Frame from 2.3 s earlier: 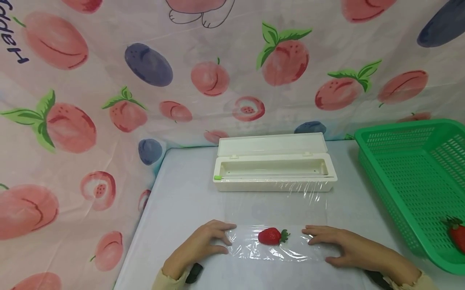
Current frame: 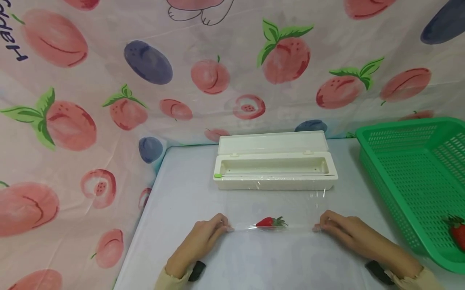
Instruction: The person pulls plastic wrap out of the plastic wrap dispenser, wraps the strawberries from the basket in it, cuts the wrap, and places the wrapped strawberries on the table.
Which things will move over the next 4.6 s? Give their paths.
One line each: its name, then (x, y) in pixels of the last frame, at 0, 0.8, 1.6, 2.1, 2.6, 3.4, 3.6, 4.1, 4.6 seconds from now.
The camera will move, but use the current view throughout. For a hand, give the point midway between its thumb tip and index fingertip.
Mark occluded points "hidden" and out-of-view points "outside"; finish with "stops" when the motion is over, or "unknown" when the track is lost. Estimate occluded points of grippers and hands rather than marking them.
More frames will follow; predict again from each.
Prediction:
red strawberry with green leaves: (269, 222) (268, 216) (267, 214) stops
clear plastic wrap sheet: (273, 220) (274, 214) stops
left hand: (229, 228) (230, 211) (231, 210) (232, 210) (231, 209) (234, 210) (235, 211) (235, 213) (238, 218)
right hand: (323, 227) (320, 211) (319, 208) (318, 208) (318, 207) (315, 208) stops

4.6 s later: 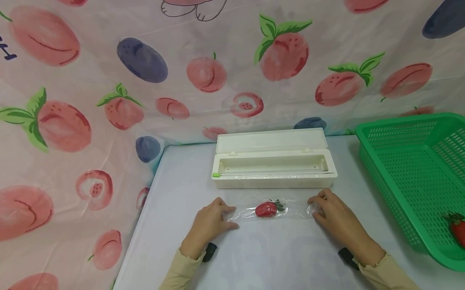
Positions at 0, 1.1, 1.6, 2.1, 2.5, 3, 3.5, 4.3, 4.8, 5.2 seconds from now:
red strawberry with green leaves: (267, 209) (267, 208) (267, 208) (266, 208) (267, 210) (267, 206) (265, 197) (264, 194) stops
clear plastic wrap sheet: (273, 209) (273, 207) (273, 207) (273, 206) (273, 208) (273, 204) (272, 197) stops
left hand: (237, 217) (235, 215) (234, 213) (233, 211) (232, 213) (232, 210) (232, 200) (230, 193) stops
right hand: (312, 208) (313, 213) (315, 211) (315, 207) (314, 209) (318, 204) (315, 194) stops

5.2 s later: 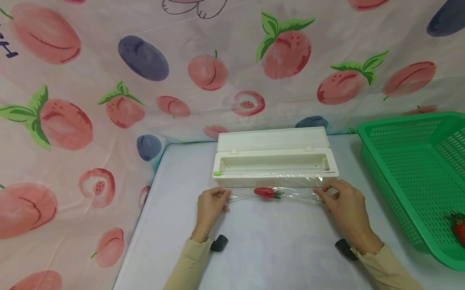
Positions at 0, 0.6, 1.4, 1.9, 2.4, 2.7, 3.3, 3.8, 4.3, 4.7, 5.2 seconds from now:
clear plastic wrap sheet: (272, 193) (273, 193) (273, 191) (273, 191) (291, 188) stops
left hand: (231, 192) (231, 192) (231, 193) (224, 186) (221, 174) stops
right hand: (318, 193) (322, 192) (322, 189) (322, 187) (304, 181) (287, 178) (247, 177) (228, 174) (218, 174) (217, 175) (223, 174)

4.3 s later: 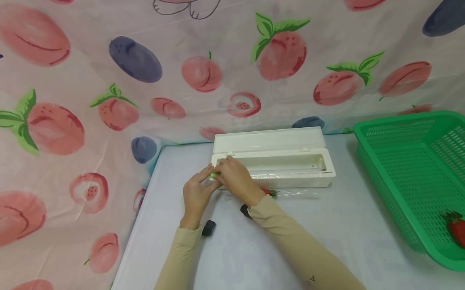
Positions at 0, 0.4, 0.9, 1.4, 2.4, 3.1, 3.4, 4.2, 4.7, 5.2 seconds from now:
small green slide cutter: (214, 175) (214, 175) (216, 174) (220, 175) (230, 174) (240, 174) (258, 172) (308, 172) (324, 171) (326, 171)
right hand: (214, 176) (213, 177) (219, 176) (223, 176) (232, 176) (242, 176) (259, 175) (310, 174) (326, 173) (329, 172)

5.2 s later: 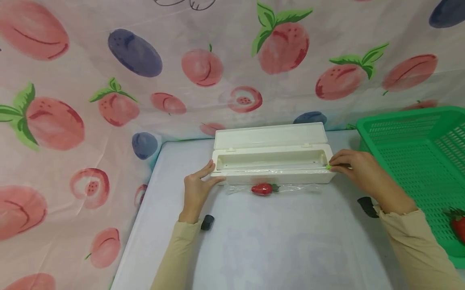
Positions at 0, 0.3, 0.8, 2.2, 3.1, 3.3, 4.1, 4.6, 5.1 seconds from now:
red strawberry with green leaves: (263, 189) (263, 189) (263, 189) (262, 192) (262, 193) (262, 194) (262, 202) stops
clear plastic wrap sheet: (272, 188) (272, 188) (272, 188) (266, 190) (261, 191) (261, 192) (260, 197) (261, 199) (262, 200)
left hand: (220, 171) (220, 171) (221, 170) (221, 171) (221, 171) (221, 171) (220, 171) (221, 174) (253, 203)
right hand: (331, 168) (331, 168) (331, 168) (270, 192) (263, 193) (264, 193) (266, 199) stops

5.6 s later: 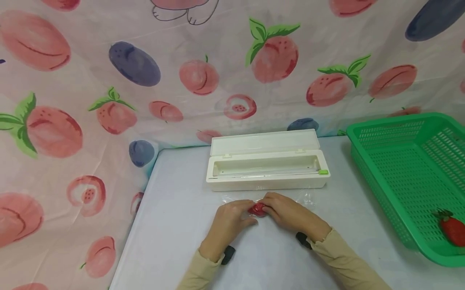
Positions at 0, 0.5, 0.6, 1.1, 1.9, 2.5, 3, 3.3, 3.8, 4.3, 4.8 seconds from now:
red strawberry with green leaves: (258, 209) (258, 209) (258, 209) (262, 212) (261, 214) (261, 213) (261, 213) (260, 213) (261, 214) (263, 209) (269, 209)
clear plastic wrap sheet: (259, 207) (259, 208) (259, 208) (263, 211) (261, 212) (261, 213) (261, 213) (261, 213) (261, 214) (261, 213) (265, 215)
left hand: (257, 212) (258, 211) (259, 210) (262, 212) (263, 215) (263, 214) (263, 210) (263, 209) (262, 213) (263, 208) (269, 207)
right hand: (262, 208) (262, 208) (261, 206) (263, 213) (264, 215) (265, 210) (264, 211) (263, 209) (263, 211) (268, 202) (275, 188)

